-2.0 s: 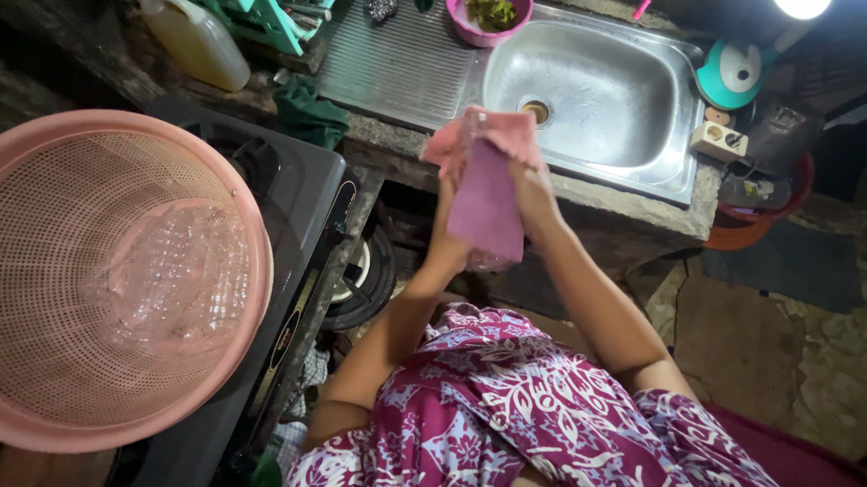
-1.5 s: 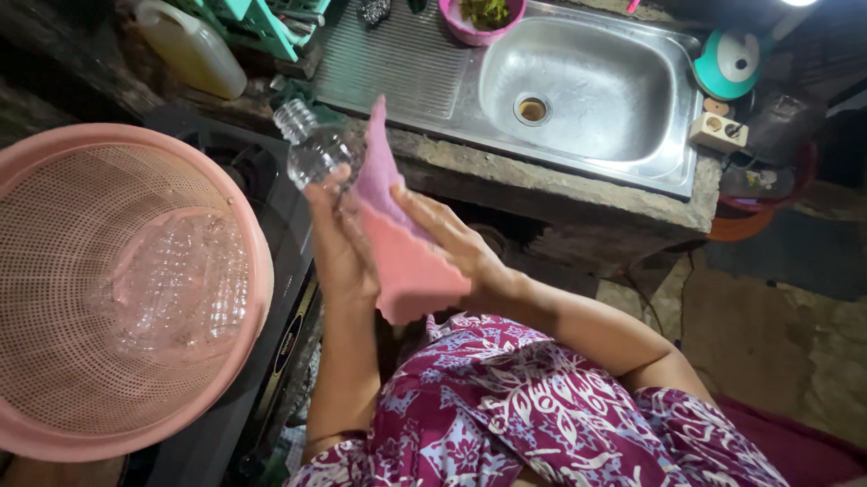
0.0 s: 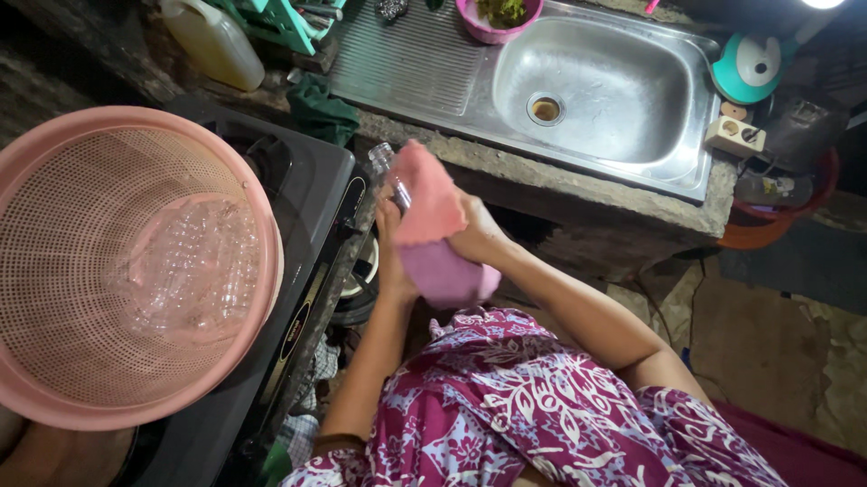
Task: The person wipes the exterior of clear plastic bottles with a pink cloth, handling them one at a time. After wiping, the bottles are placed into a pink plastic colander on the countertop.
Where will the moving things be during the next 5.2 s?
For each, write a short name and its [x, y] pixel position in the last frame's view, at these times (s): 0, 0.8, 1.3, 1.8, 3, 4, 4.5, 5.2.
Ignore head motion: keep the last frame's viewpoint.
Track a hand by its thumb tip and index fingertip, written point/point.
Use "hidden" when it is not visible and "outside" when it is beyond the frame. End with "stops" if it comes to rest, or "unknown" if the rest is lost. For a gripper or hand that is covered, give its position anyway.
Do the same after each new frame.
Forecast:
pink and purple cloth: [436, 230] [467, 201] [498, 173] [442, 181] [464, 205] [455, 159] [436, 156] [432, 147]
clear plastic bottle: [402, 198] [433, 205] [443, 211] [454, 222] [450, 210] [455, 228] [436, 232] [430, 225]
left hand: [385, 198]/[401, 174] [403, 191]/[441, 185] [413, 196]/[445, 188] [432, 194]/[430, 180] [428, 184]/[441, 174] [417, 202]/[434, 199] [444, 226]/[412, 187] [445, 225]/[398, 187]
right hand: [432, 209]/[428, 173] [474, 218]/[469, 173] [491, 167]/[495, 140] [455, 190]/[451, 165] [435, 225]/[448, 174] [443, 164]/[434, 143] [421, 159]/[410, 143] [423, 140]/[419, 130]

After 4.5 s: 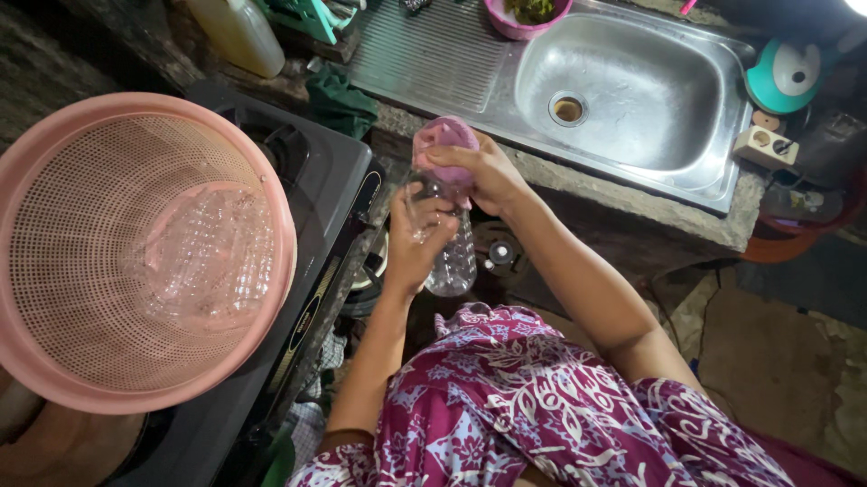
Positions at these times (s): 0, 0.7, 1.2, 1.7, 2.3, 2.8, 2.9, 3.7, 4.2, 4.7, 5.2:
pink and purple cloth: [447, 150] [444, 141] [425, 175] [417, 249] [432, 241] [439, 222] [437, 215] [446, 156] [431, 233] [442, 241] [466, 232]
clear plastic bottle: [444, 227] [439, 220] [413, 195] [410, 184] [411, 185] [413, 181] [412, 181] [426, 193] [412, 180] stops
left hand: [453, 221]/[422, 182] [454, 220]/[407, 181] [390, 182]/[388, 165] [372, 166]/[398, 160] [376, 179]/[391, 156] [384, 186]/[401, 159] [395, 188]/[403, 161] [396, 184]/[408, 161] [383, 174]/[402, 162] stops
right hand: [431, 153]/[421, 136] [434, 134]/[430, 124] [404, 191]/[423, 125] [415, 264]/[399, 249] [417, 260]/[422, 233] [424, 233]/[436, 167] [423, 227]/[434, 160] [441, 153]/[433, 144] [422, 254]/[436, 196] [446, 246]/[442, 224] [452, 240]/[461, 218]

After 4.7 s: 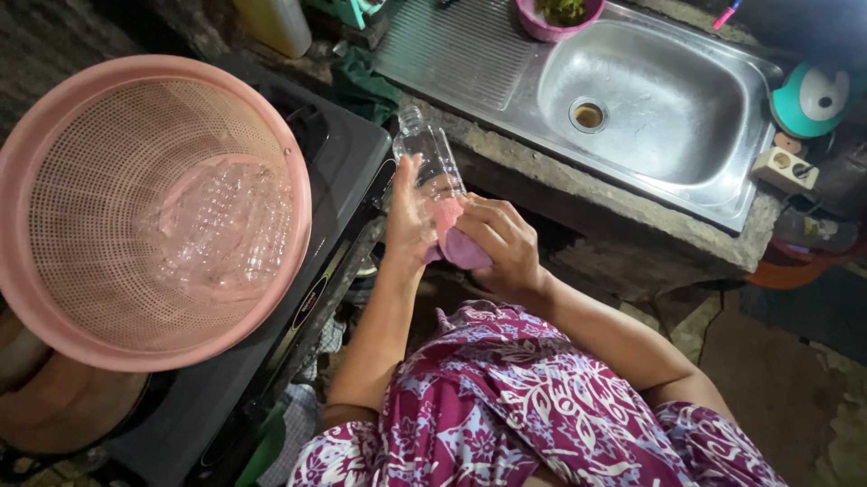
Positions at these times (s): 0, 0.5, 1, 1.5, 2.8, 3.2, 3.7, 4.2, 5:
pink and purple cloth: [458, 237] [482, 230] [469, 207] [416, 206] [445, 208] [467, 191] [484, 194] [483, 182] [474, 208]
clear plastic bottle: [429, 173] [430, 179] [293, 188] [257, 190] hidden hidden hidden hidden hidden
left hand: [398, 165]/[419, 158] [399, 164]/[417, 159] [236, 200]/[262, 164] [209, 198]/[241, 187] [415, 147]/[417, 163] [424, 195]/[423, 166] [394, 181]/[401, 161] [381, 207]/[396, 207] [456, 183]/[483, 196]
right hand: [460, 243]/[459, 220] [468, 237]/[478, 215] [482, 214]/[459, 177] [454, 195]/[443, 183] [478, 234]/[467, 210] [527, 202]/[529, 176] [565, 213]/[557, 165] [576, 180]/[550, 170] [494, 226]/[488, 214]

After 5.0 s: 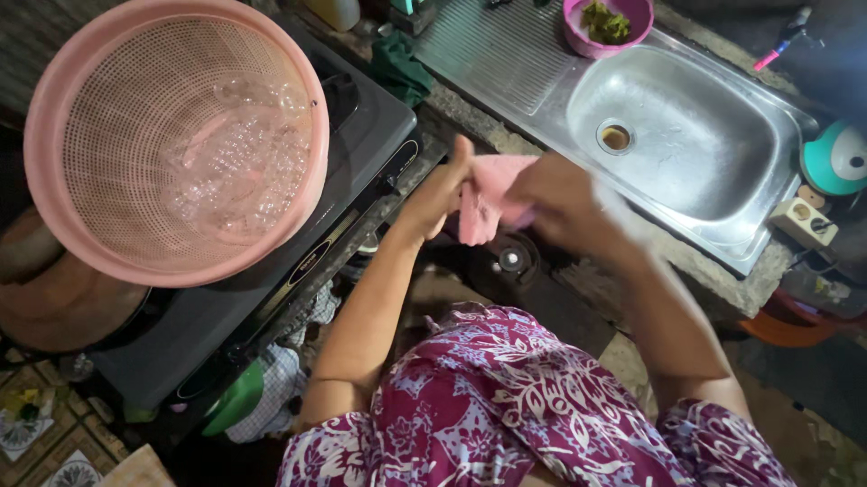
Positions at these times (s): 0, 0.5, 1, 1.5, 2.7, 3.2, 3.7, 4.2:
pink and purple cloth: [493, 192] [514, 187] [427, 217] [285, 294] [134, 478] [189, 411] [319, 276] [457, 205]
clear plastic bottle: hidden hidden outside outside outside outside [312, 322] [446, 218]
left hand: [479, 166]/[503, 184] [493, 202]/[497, 177] [401, 218]/[360, 194] [280, 329]/[206, 308] outside outside [223, 352]/[249, 328] [410, 210]/[429, 193]
right hand: [511, 211]/[508, 199] [520, 197]/[519, 156] [427, 208]/[401, 197] [284, 282]/[260, 282] [115, 460]/[112, 463] [180, 387]/[172, 388] [322, 287]/[316, 253] [445, 268]/[466, 183]

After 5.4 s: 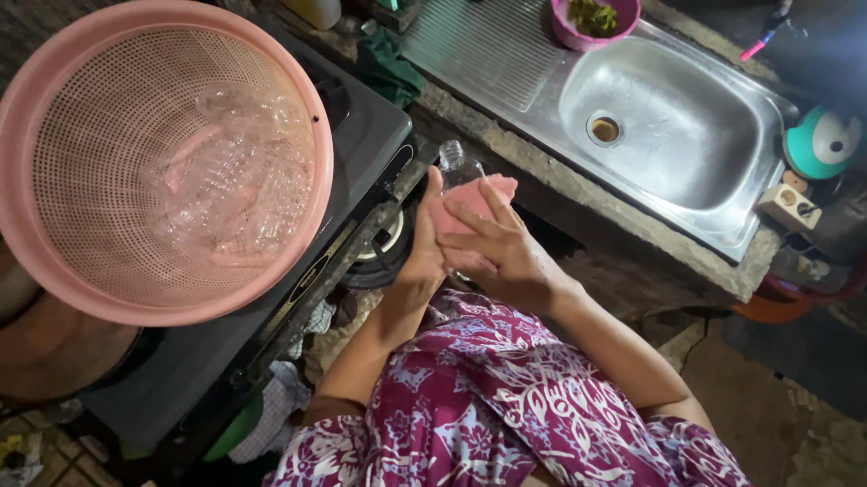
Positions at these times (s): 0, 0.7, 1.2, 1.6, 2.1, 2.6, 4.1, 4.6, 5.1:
pink and purple cloth: [469, 216] [460, 207] [458, 165] [460, 188] [440, 150] [422, 147] [451, 173] [444, 176] [451, 180]
clear plastic bottle: [465, 200] [454, 185] [453, 193] [444, 165] [457, 199] [423, 190] [429, 208] [424, 211] [431, 219]
left hand: [423, 175]/[495, 188] [419, 161]/[477, 169] [414, 164]/[445, 158] [442, 201]/[422, 150] [416, 167]/[450, 153] [381, 181]/[387, 154] [466, 263]/[396, 186] [466, 255]/[392, 190] [453, 253]/[398, 197]
right hand: [458, 268]/[443, 239] [445, 253]/[436, 225] [462, 184]/[452, 159] [447, 239]/[436, 207] [440, 178]/[432, 150] [396, 196]/[396, 120] [414, 212]/[423, 145] [406, 206]/[421, 159] [416, 200]/[428, 158]

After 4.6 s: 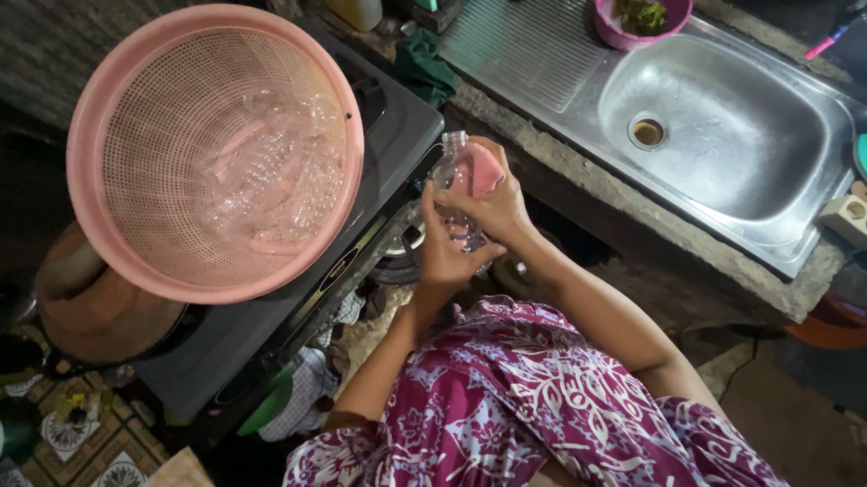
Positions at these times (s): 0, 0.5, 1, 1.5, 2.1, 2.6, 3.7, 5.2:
pink and purple cloth: [481, 169] [488, 173] [494, 176] [502, 167] [510, 180] [540, 172] [538, 186] [584, 188]
clear plastic bottle: [461, 200] [466, 209] [470, 211] [477, 203] [496, 167] [519, 176] [520, 176] [566, 196]
left hand: [499, 249]/[429, 182] [486, 247]/[434, 189] [477, 254]/[447, 184] [497, 236]/[445, 170] [491, 155]/[476, 141] [515, 152]/[522, 152] [511, 145]/[559, 161] [554, 183]/[544, 152]
right hand: [442, 198]/[458, 152] [452, 193]/[465, 151] [464, 190]/[469, 149] [482, 162]/[480, 148] [505, 201]/[505, 173] [539, 187]/[541, 155] [522, 216]/[524, 178] [595, 147]/[605, 126]

